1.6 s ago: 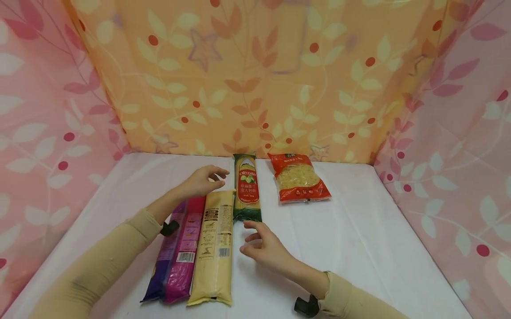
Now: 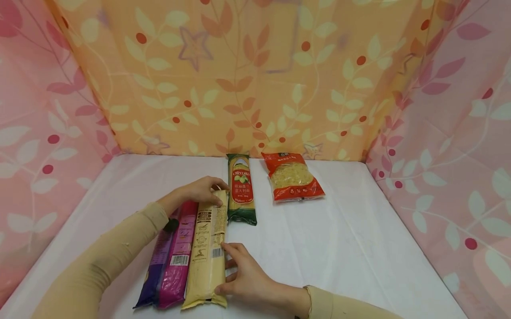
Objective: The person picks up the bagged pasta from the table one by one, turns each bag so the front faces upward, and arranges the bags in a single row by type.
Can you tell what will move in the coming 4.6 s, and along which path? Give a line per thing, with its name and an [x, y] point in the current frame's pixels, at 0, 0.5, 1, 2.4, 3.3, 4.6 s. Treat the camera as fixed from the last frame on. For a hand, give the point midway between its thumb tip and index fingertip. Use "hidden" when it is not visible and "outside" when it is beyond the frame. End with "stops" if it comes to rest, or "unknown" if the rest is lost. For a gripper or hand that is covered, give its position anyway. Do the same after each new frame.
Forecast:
yellow spaghetti bag: [208, 247] [207, 246] [206, 245] [205, 242] [204, 241] [199, 241]
left hand: [225, 197] [221, 192] [219, 189] [213, 185] [217, 186] [205, 187]
right hand: [215, 268] [215, 266] [212, 264] [207, 262] [203, 261] [207, 244]

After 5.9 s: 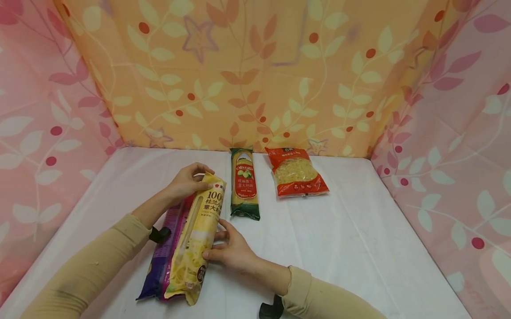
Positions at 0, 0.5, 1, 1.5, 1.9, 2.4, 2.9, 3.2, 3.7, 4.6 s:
yellow spaghetti bag: [196, 237] [201, 237] [210, 231] [215, 209] [217, 193] [217, 186] stops
left hand: [210, 180] [211, 180] [210, 176] [209, 161] [211, 148] [213, 145] [213, 149] [214, 152] [213, 154] [208, 156]
right hand: [209, 235] [213, 234] [220, 225] [222, 206] [223, 194] [221, 186] [221, 182] [221, 183] [213, 192] [216, 200]

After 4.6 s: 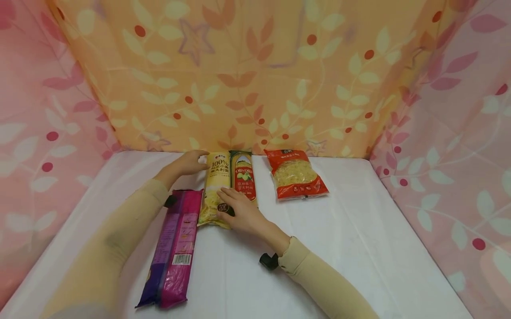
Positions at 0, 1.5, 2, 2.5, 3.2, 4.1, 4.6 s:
left hand: [207, 159] [182, 196] [182, 197] [182, 196] [181, 196] [179, 188] [188, 186]
right hand: [215, 203] [185, 265] [186, 256] [178, 260] [179, 250] [179, 242] [177, 243]

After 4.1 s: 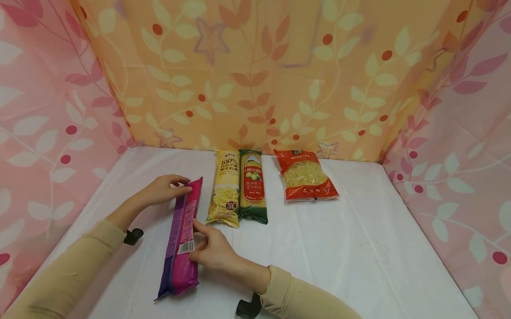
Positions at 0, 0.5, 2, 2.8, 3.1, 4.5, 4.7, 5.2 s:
purple and pink spaghetti bag: [181, 237] [180, 236] [172, 235] [163, 236] [161, 237] [160, 230] [167, 219] [186, 193]
left hand: [189, 186] [198, 184] [178, 179] [173, 182] [175, 182] [170, 174] [171, 166] [180, 148]
right hand: [187, 239] [185, 239] [177, 237] [169, 235] [167, 234] [167, 224] [175, 215] [192, 190]

